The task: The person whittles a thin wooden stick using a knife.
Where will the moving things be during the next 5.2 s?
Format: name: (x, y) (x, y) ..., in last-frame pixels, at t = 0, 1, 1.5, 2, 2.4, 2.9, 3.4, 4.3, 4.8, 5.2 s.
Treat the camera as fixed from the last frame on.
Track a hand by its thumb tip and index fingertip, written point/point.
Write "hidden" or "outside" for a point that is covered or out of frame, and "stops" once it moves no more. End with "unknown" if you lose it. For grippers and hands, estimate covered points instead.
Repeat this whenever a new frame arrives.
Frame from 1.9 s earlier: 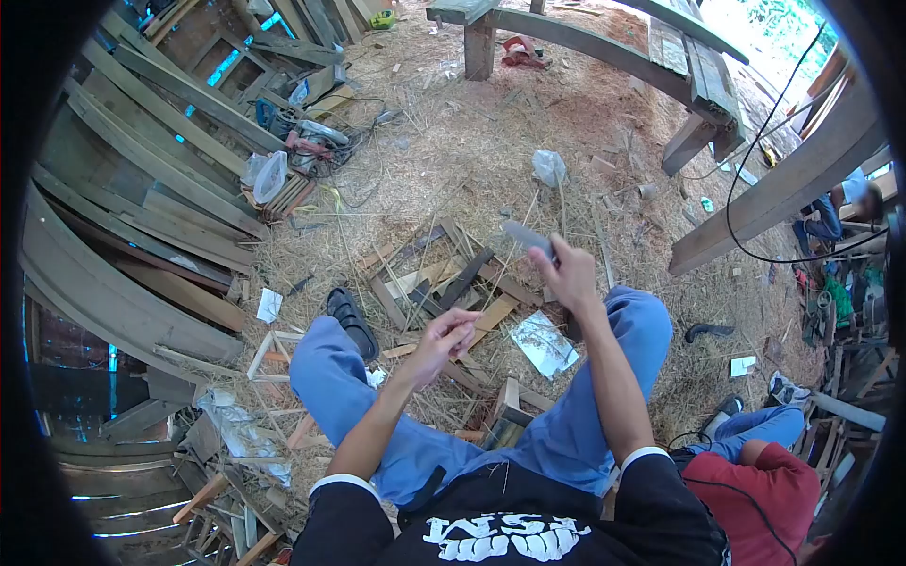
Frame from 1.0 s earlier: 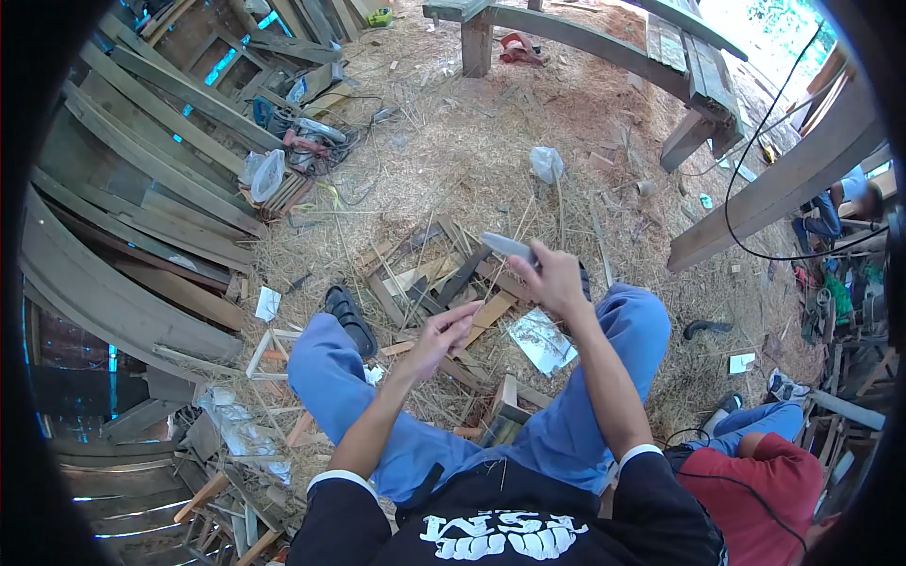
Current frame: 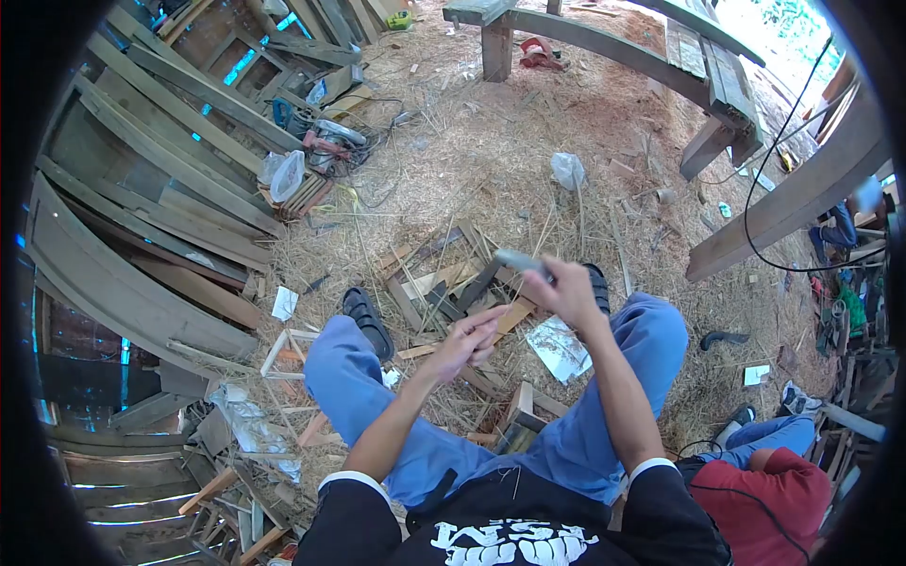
steel knife with dark handle: (528, 263) (512, 294) (492, 315) (494, 313) (504, 306) (494, 318) (497, 313) stops
thin wooden stick: (510, 299) (503, 301) (488, 313) (490, 311) (497, 310) (492, 315) (494, 313) (494, 301) (500, 298) (505, 299)
right hand: (521, 277)/(541, 274) (508, 306)/(527, 295) (486, 331)/(491, 304) (491, 328)/(491, 302) (500, 319)/(522, 308) (488, 335)/(505, 312) (493, 328)/(509, 306) (490, 322)/(510, 307) (490, 326)/(494, 302) (492, 326)/(508, 307)

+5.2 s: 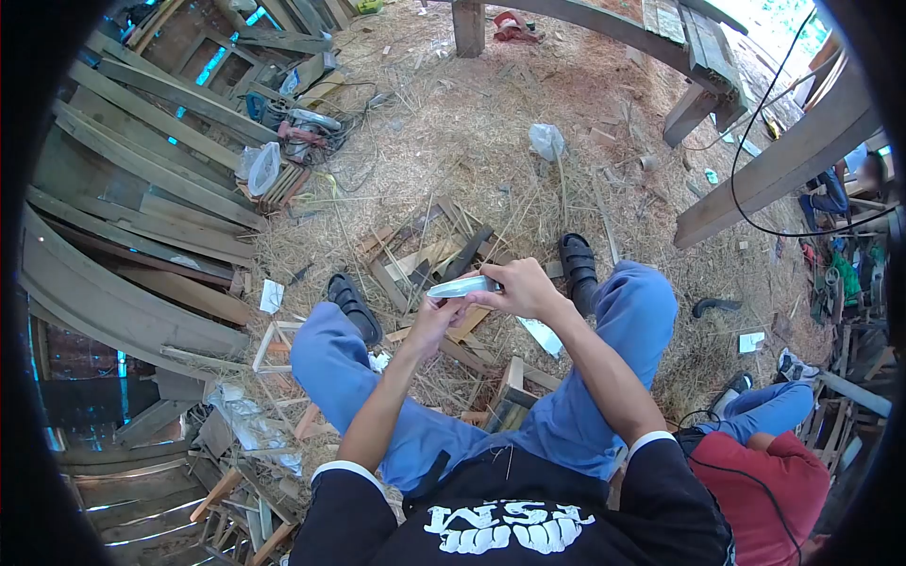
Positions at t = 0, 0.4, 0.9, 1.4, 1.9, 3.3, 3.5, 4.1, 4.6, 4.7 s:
steel knife with dark handle: (473, 284) (476, 283) (514, 228) (471, 288) (474, 290) (506, 245) (500, 250) (467, 294) stops
thin wooden stick: (483, 273) (485, 270) (492, 273) (480, 268) (475, 278) (474, 273) (476, 269) (466, 279) stops
right hand: (469, 301)/(487, 281) (472, 299)/(497, 279) (505, 240)/(531, 240) (467, 302)/(472, 279) (470, 306)/(479, 282) (498, 259)/(520, 252) (494, 261)/(515, 255) (465, 309)/(479, 287) (468, 309)/(487, 287) (468, 308)/(489, 287)

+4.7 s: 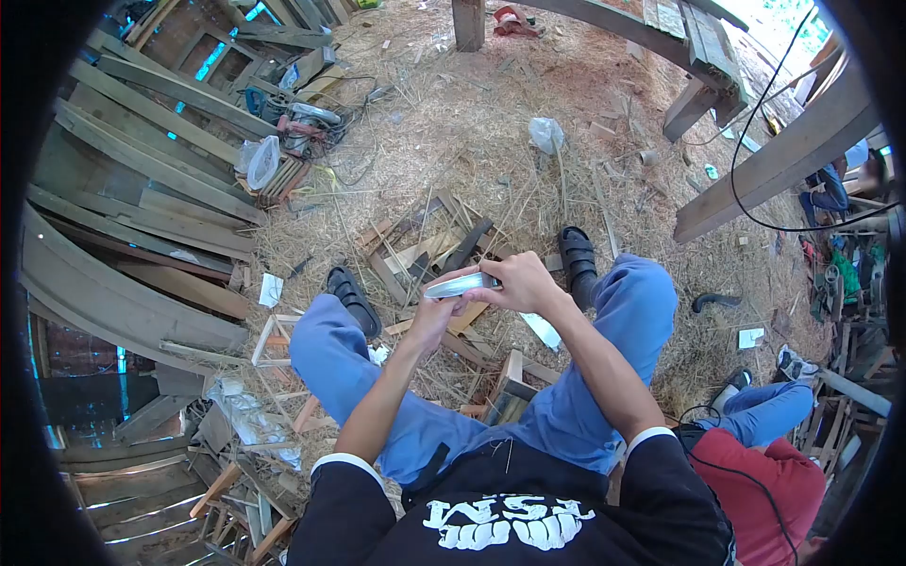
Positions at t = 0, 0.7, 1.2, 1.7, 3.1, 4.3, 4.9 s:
steel knife with dark handle: (471, 283) (473, 279) (475, 279) (503, 248) (475, 282) (476, 275) (469, 288)
right hand: (467, 298)/(489, 278) (469, 294)/(499, 275) (472, 290)/(500, 271) (497, 259)/(523, 252) (471, 299)/(498, 279) (474, 290)/(497, 275) (465, 303)/(490, 286)

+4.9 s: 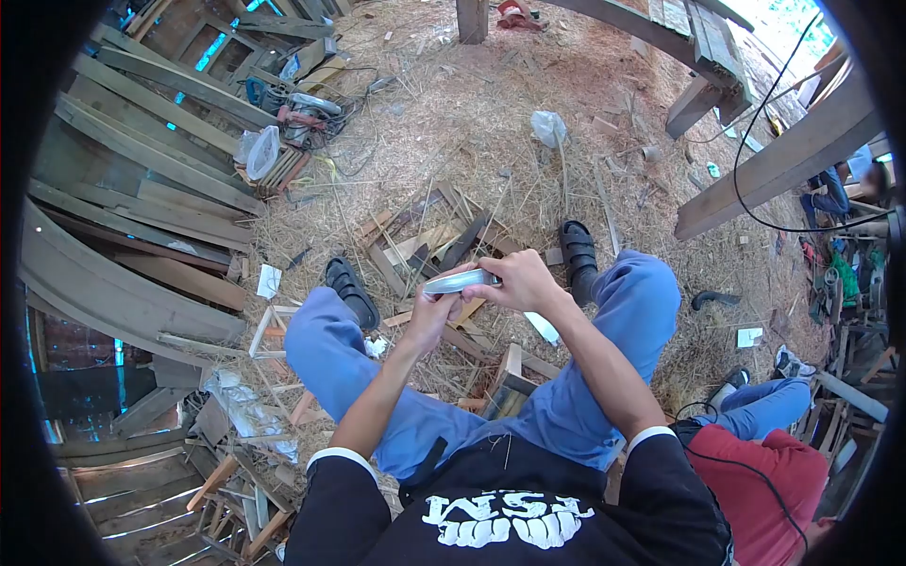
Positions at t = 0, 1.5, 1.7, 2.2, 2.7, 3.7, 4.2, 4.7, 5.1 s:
steel knife with dark handle: (470, 280) (514, 220) (497, 242) (473, 275) (471, 284) (482, 266) (470, 280) (474, 278) (476, 272)
right hand: (466, 295)/(492, 278) (510, 232)/(531, 234) (492, 254)/(514, 246) (470, 290)/(497, 276) (469, 300)/(476, 276) (479, 280)/(500, 265) (467, 295)/(483, 276) (471, 293)/(492, 273) (472, 288)/(503, 270)

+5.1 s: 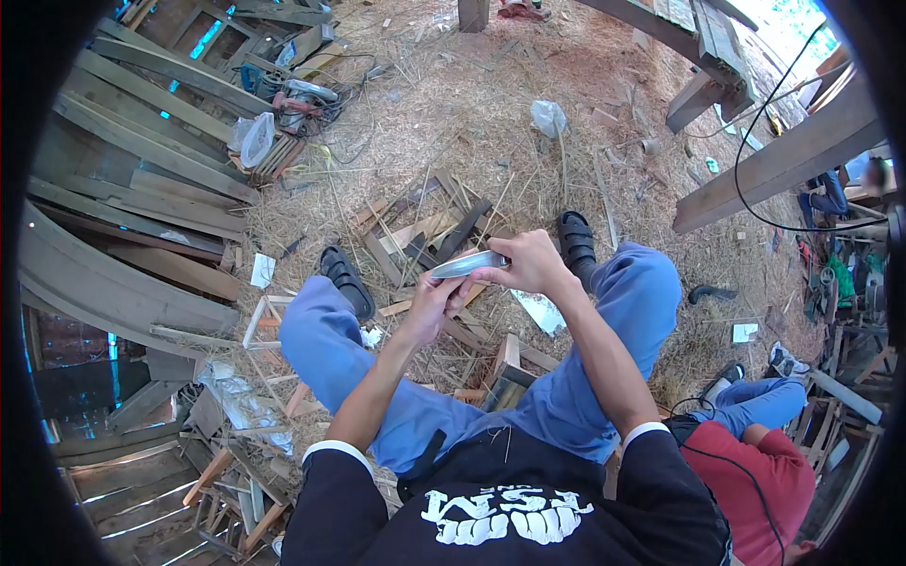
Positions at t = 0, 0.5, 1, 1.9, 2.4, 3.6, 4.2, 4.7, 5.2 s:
steel knife with dark handle: (477, 262) (478, 261) (520, 208) (467, 264) (473, 263) (525, 205) (469, 264) (475, 264) (527, 203)
right hand: (474, 278)/(504, 259) (474, 277)/(502, 256) (511, 219)/(538, 219) (465, 279)/(490, 262) (469, 280)/(498, 263) (520, 213)/(545, 226) (465, 280)/(490, 263) (473, 279)/(503, 264) (524, 211)/(546, 225)

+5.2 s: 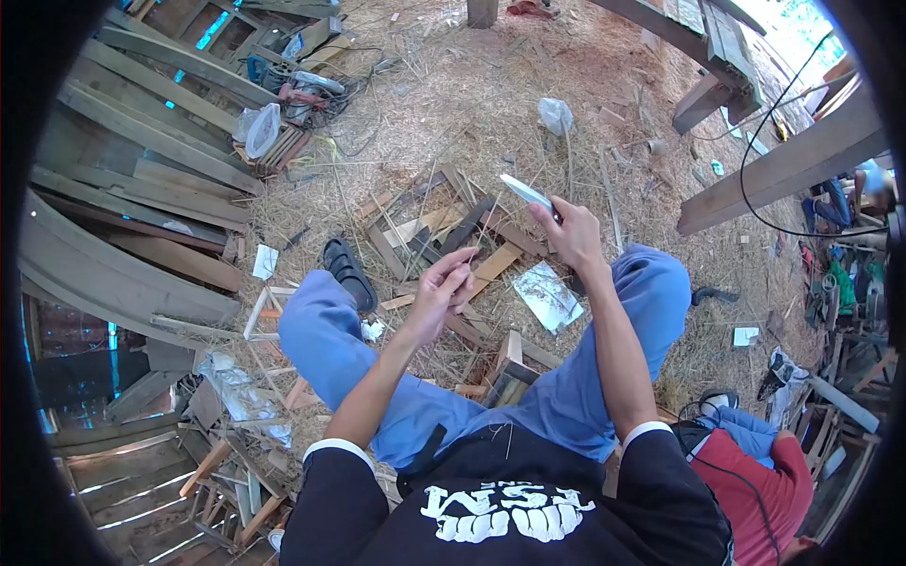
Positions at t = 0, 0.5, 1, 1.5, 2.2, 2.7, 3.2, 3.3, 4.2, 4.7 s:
steel knife with dark handle: (535, 198) (490, 242) (473, 257) (481, 257) (545, 188) (488, 243) (474, 258) (472, 260) (481, 256) (483, 253)
right hand: (532, 207)/(553, 221) (485, 257)/(508, 244) (471, 274)/(493, 253) (476, 272)/(505, 256) (542, 196)/(558, 214) (487, 257)/(509, 245) (472, 273)/(496, 257) (470, 275)/(493, 259) (477, 271)/(508, 254) (477, 270)/(507, 252)

